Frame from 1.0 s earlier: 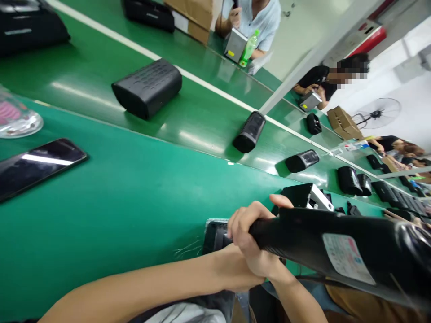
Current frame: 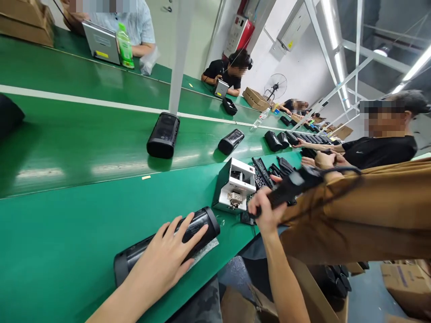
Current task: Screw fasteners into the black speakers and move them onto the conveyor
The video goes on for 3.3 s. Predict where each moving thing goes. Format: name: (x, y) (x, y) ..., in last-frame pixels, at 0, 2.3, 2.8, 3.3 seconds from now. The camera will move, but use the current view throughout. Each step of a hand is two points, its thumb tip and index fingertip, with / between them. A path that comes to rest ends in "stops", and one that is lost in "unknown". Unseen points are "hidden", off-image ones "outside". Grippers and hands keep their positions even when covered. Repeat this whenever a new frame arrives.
black electric screwdriver: (286, 190) hidden hidden (279, 162)
black speaker: (167, 249) (163, 258) (161, 255) (165, 247)
left hand: (183, 253)/(208, 226) (194, 268)/(210, 232) (193, 265)/(209, 231) (199, 249)/(204, 226)

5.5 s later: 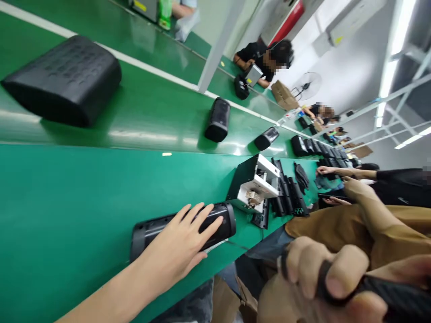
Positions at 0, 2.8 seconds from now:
black electric screwdriver: (360, 289) outside
left hand: (208, 249)/(221, 219) (193, 217)/(195, 203)
right hand: (361, 258)/(341, 267) (355, 229)/(358, 221)

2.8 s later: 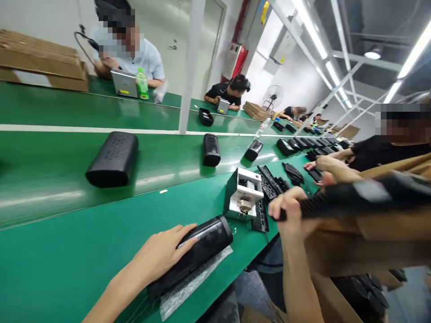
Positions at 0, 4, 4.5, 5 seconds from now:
black electric screwdriver: (343, 199) hidden (377, 231) (283, 176)
black speaker: (191, 255) (81, 172) stops
black speaker: (113, 159) (150, 153) (184, 237) (202, 270)
left hand: (193, 236)/(195, 226) (161, 157)/(153, 157) (155, 261)/(165, 229) (193, 295)/(207, 257)

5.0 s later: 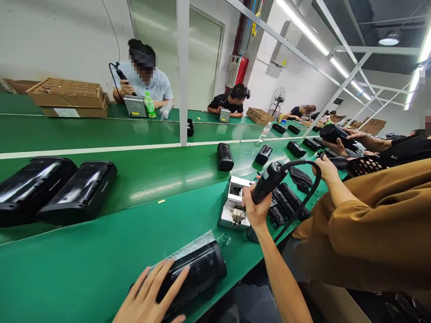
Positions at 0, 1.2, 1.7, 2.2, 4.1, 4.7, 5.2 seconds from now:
black electric screwdriver: (265, 185) (240, 206) hidden hidden (229, 222) (288, 184) (257, 197)
black speaker: (181, 282) (180, 282) (182, 284) (172, 282) stops
left hand: (178, 307)/(189, 268) (180, 301)/(197, 263) (179, 306)/(195, 262) (171, 296)/(185, 262) (151, 314)/(141, 275) unknown
right hand: (245, 187)/(257, 179) (215, 214)/(225, 201) unknown

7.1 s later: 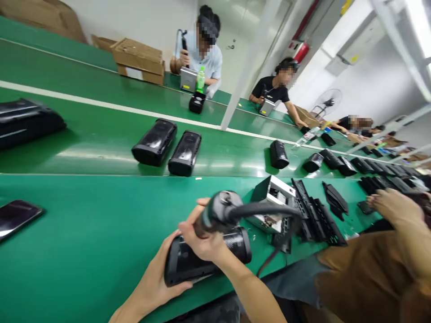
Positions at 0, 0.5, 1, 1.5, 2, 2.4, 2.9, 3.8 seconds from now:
black electric screwdriver: (343, 199) (375, 205) (315, 208) (247, 182) (225, 184) (204, 214) (192, 204) (331, 204)
black speaker: (209, 257) (204, 253) (206, 255) (210, 255) (210, 255) (213, 255) (211, 253) (208, 248)
left hand: (189, 275)/(178, 232) (189, 264)/(177, 227) (189, 265)/(178, 228) (192, 279)/(179, 232) (194, 279)/(179, 232) (194, 285)/(183, 232) (192, 276)/(182, 233) (191, 262)/(183, 233)

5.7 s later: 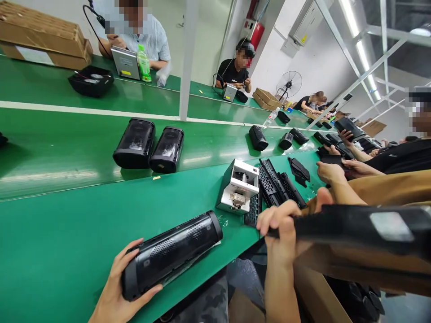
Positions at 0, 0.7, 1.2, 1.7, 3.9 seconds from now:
black electric screwdriver: (350, 228) (304, 207) (282, 236) (253, 273) hidden
left hand: (153, 275)/(138, 249) (157, 274)/(141, 247) (158, 275)/(142, 246) (159, 281)/(145, 253) (160, 283)/(144, 247)
right hand: (275, 212)/(276, 202) (258, 207)/(276, 189) unknown

